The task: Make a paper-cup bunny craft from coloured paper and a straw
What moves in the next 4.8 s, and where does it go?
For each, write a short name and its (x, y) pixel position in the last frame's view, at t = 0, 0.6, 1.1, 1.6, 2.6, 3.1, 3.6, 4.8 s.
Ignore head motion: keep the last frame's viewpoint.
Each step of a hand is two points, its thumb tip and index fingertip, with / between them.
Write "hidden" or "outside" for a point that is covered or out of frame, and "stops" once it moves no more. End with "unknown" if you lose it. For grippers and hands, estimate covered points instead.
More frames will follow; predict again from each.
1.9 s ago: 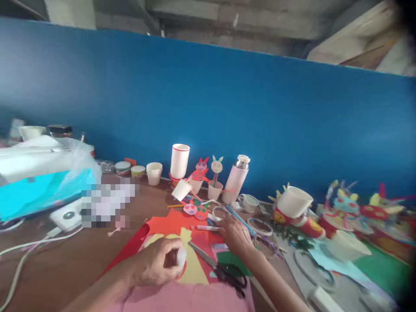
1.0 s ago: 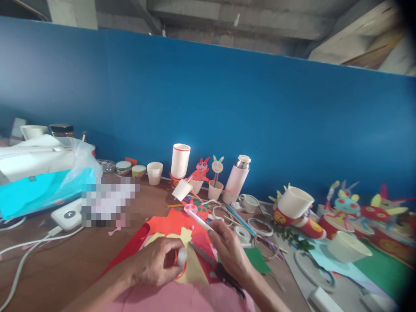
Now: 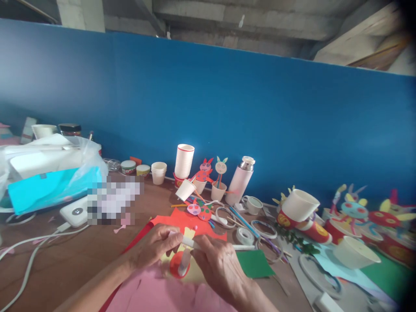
white marker with pink end: (187, 242) (195, 240) (194, 236) (206, 226) (220, 226) (214, 222) (227, 217) (210, 264)
left hand: (183, 233)/(174, 253) (187, 231)/(172, 249) (198, 236)/(182, 255) (182, 225)/(179, 246) (188, 270)/(196, 251) (189, 268)/(187, 266) (188, 269)/(187, 267) (186, 269)/(184, 269)
right hand: (198, 250)/(196, 250) (204, 245)/(201, 241) (202, 245)/(197, 246) (211, 234)/(203, 227) (225, 222)/(215, 218) (216, 231)/(216, 215) (210, 229)/(206, 234) (199, 266)/(201, 274)

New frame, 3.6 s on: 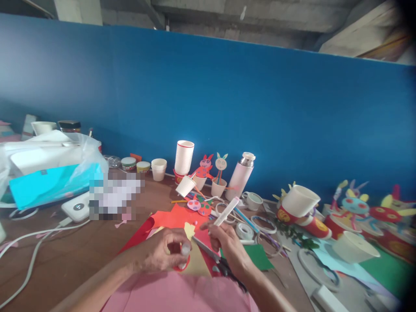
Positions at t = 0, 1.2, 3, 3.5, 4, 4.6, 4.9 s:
white marker with pink end: (226, 212) (209, 258) hidden (199, 282) (192, 294) (227, 235) (220, 224)
right hand: (210, 224)/(206, 229) (199, 260)/(201, 268) unknown

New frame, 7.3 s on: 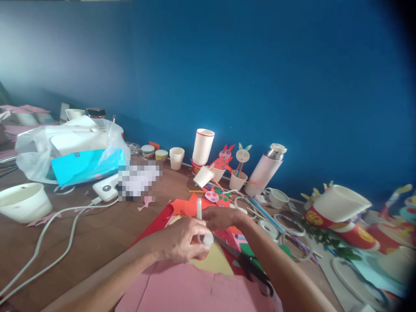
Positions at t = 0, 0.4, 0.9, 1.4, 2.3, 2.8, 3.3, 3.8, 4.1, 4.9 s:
white marker with pink end: (199, 211) (212, 215) (221, 229) (228, 243) (211, 287) (218, 291) (258, 244) (238, 250) (227, 253) (251, 225)
white tube with round red base: (207, 244) (207, 242) (207, 243) (207, 243) (207, 243) (207, 243) (202, 236) stops
left hand: (208, 250)/(205, 258) (209, 251)/(205, 259) (209, 250)/(207, 260) (208, 250)/(209, 261) (207, 248)/(207, 259) (209, 249)/(206, 258) (205, 234)/(205, 243) (206, 222)/(204, 223) (207, 225)/(203, 231) (204, 236)/(203, 245)
right hand: (204, 230)/(200, 235) (209, 236)/(210, 240) (216, 243)/(212, 248) (219, 252)/(212, 252) (211, 276)/(200, 274) (211, 280)/(202, 274) (246, 252)/(240, 261) unknown

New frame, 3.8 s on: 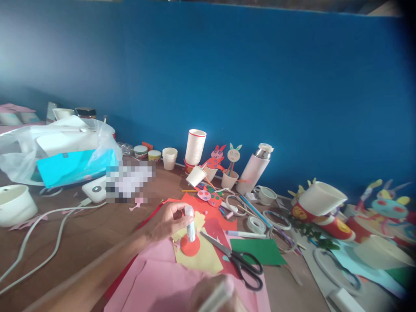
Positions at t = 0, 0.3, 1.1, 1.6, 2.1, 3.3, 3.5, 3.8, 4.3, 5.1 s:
white marker with pink end: (225, 243) (215, 247) (240, 220) (258, 212) (239, 225) (210, 210) (203, 206) (203, 206) (228, 192) (222, 194)
left hand: (196, 219)/(194, 220) (197, 222)/(193, 228) (194, 232)/(193, 241) (193, 239)/(193, 243) (193, 241)/(193, 244) (182, 195)/(186, 204) (190, 204)/(190, 203) (193, 207)/(193, 207) (194, 197)/(194, 196) (193, 194)/(194, 194)

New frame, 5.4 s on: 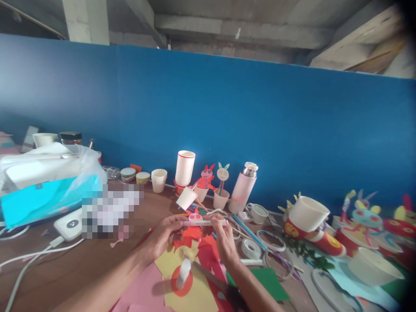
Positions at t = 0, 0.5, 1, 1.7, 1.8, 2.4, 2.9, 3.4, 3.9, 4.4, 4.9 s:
white marker with pink end: (207, 223) (209, 225) (218, 225) (230, 224) stops
white marker with purple end: (252, 262) (252, 262) (252, 262) (208, 234) (199, 233) (191, 239) (203, 228) (212, 222) (219, 246) (233, 256) (230, 262)
purple marker cap: hidden hidden hidden hidden hidden hidden (186, 230) (195, 241) stops
left hand: (184, 222)/(186, 222) (189, 224)/(190, 223) (188, 250)/(195, 245) (189, 228)/(193, 228) (191, 232)/(194, 229) (193, 237)/(186, 246) (190, 231)/(190, 231) (178, 274)/(193, 260) (185, 285)/(188, 280) (185, 286)/(187, 277) (186, 287)/(191, 277)

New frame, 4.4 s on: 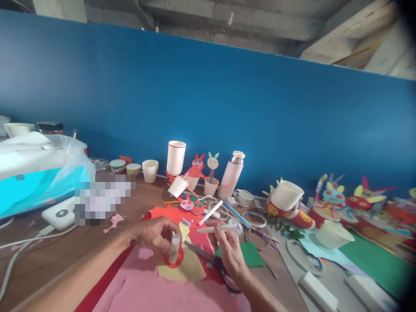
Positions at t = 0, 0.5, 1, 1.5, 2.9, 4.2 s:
white marker with purple end: (218, 229) (215, 234) (216, 236) (207, 254) (197, 259) (191, 274)
right hand: (216, 225)/(206, 229) (211, 230)/(202, 235) (211, 231)/(211, 243) (195, 258)/(194, 262) (192, 261)/(190, 264) (185, 272)/(182, 271)

